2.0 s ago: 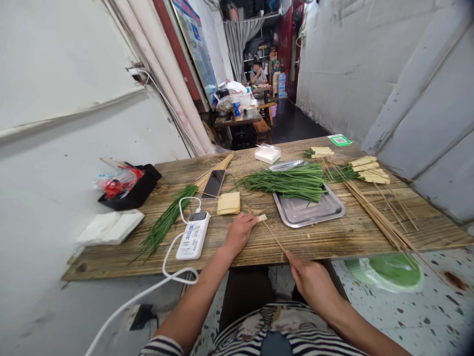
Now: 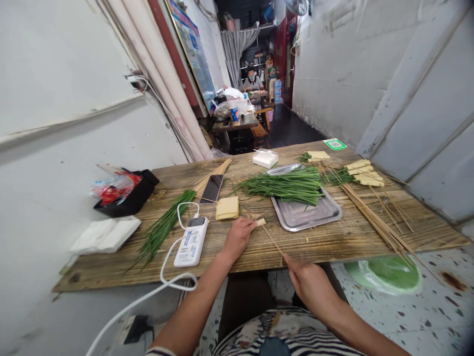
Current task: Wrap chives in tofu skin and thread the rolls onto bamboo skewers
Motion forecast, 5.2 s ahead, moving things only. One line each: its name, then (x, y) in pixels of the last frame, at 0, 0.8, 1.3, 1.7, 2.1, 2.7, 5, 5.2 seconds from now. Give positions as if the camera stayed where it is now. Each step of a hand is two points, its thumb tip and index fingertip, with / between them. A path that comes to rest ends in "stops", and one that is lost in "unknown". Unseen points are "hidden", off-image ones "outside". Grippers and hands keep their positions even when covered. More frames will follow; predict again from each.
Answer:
tofu skin chive roll: (259, 222) (260, 222) (259, 222) (260, 222) (260, 221) (258, 223) (250, 219) (250, 221)
bamboo skewer: (273, 241) (274, 243) (272, 241) (271, 241) (266, 233) (262, 233) (266, 222) (265, 223)
left hand: (253, 228)/(262, 223) (254, 228)/(262, 224) (254, 227)/(262, 224) (254, 228)/(263, 224) (253, 228)/(262, 224) (254, 228)/(258, 222) (247, 225)/(249, 228) (247, 227)/(250, 231)
right hand: (293, 268)/(282, 255) (293, 267)/(283, 256) (290, 266)/(280, 254) (289, 265)/(278, 252) (275, 245)/(270, 237) (265, 254)/(258, 237) unknown

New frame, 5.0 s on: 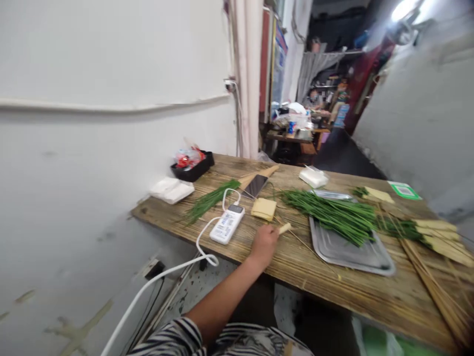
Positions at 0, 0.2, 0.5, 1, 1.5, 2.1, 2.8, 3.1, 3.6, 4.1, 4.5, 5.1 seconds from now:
tofu skin chive roll: (284, 228) (284, 230) (286, 231) (285, 230) (285, 229) (285, 229) (285, 229) (286, 226) (288, 216) (342, 242) (338, 242) (338, 242)
bamboo skewer: (299, 239) (298, 240) (299, 239) (299, 240) (302, 241) (301, 240) (300, 239) (302, 238) (307, 237) (365, 265) stops
bamboo skewer: hidden hidden outside (461, 338) (302, 257) (301, 255) (460, 285) hidden hidden hidden hidden hidden
left hand: (280, 233)/(279, 237) (281, 235)/(280, 239) (282, 238)/(281, 234) (280, 236)/(282, 235) (279, 235)/(283, 234) (279, 235)/(283, 235) (279, 235)/(282, 234) (279, 234)/(283, 231) (280, 224)/(283, 220) (335, 246)/(337, 247) (316, 244)/(317, 243) (265, 233)/(259, 248)

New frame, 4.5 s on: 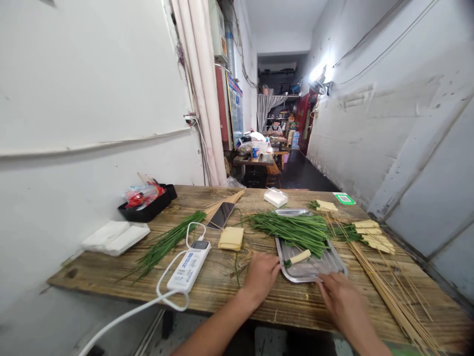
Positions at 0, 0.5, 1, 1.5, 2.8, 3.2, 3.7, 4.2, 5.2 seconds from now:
square tofu skin sheet: (231, 235) (227, 234) (228, 235) (229, 235) (254, 276) stops
small bunch of chives: hidden hidden hidden hidden hidden (309, 231) (313, 224) (320, 211) (289, 293)
left hand: (279, 265)/(281, 263) (230, 265)/(225, 286) (230, 268)/(225, 289) (231, 269)/(225, 290) (252, 299)/(257, 285) (249, 300)/(254, 282) (248, 296)/(253, 281) (268, 268)/(277, 258) (320, 276)/(313, 284)
right hand: (318, 280)/(318, 282) (232, 246)/(232, 245) (234, 238)/(232, 242) (237, 237)/(235, 240) unknown

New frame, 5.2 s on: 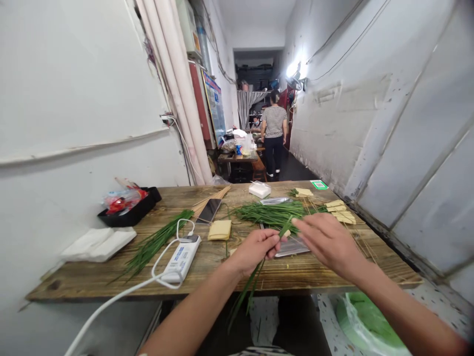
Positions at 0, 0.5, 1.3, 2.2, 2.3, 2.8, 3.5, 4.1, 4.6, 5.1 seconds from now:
small bunch of chives: (265, 255) (264, 266) (230, 257) (251, 271) (252, 272) (257, 275) (259, 283) (256, 284) (256, 277) (261, 251)
left hand: (287, 238)/(285, 247) (281, 250)/(277, 263) (228, 264)/(228, 277) (249, 275)/(249, 292) (251, 276)/(247, 295) (259, 274)/(261, 288) (260, 278)/(260, 299) (259, 278)/(251, 295) (254, 277)/(247, 291) (256, 252)/(257, 265)
right hand: (304, 236)/(291, 226) (292, 248)/(283, 230) (240, 330)/(238, 319) (253, 283)/(256, 290) (254, 280)/(256, 287) (260, 267)/(265, 275) (263, 272)/(264, 282) (256, 280)/(260, 281) (260, 274)/(263, 280) (262, 249)/(262, 255)

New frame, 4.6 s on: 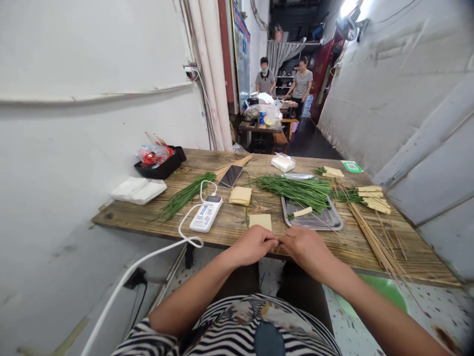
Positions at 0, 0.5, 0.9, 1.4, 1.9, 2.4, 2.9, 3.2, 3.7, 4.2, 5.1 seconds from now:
small bunch of chives: (278, 244) (287, 222) (289, 218) (288, 226) (288, 237) (284, 222) (274, 214) (269, 222) (265, 222) (262, 227) (262, 229)
left hand: (277, 243)/(269, 254) (282, 222)/(281, 234) (289, 216)/(292, 230) (283, 226)/(284, 238) (288, 238)/(278, 245) (280, 220)/(277, 234) (276, 215)/(282, 219) (270, 216)/(269, 227) (266, 222)/(264, 228) (260, 228)/(262, 232) (260, 233)/(260, 232)
right hand: (282, 243)/(284, 248) (289, 220)/(286, 226) (290, 214)/(288, 217) (292, 229)/(288, 224) (291, 240)/(294, 244) (291, 229)/(291, 239) (271, 226)/(263, 230) (271, 228)/(264, 223) (269, 223)/(267, 227) (268, 229)/(265, 232) (267, 236)/(266, 236)

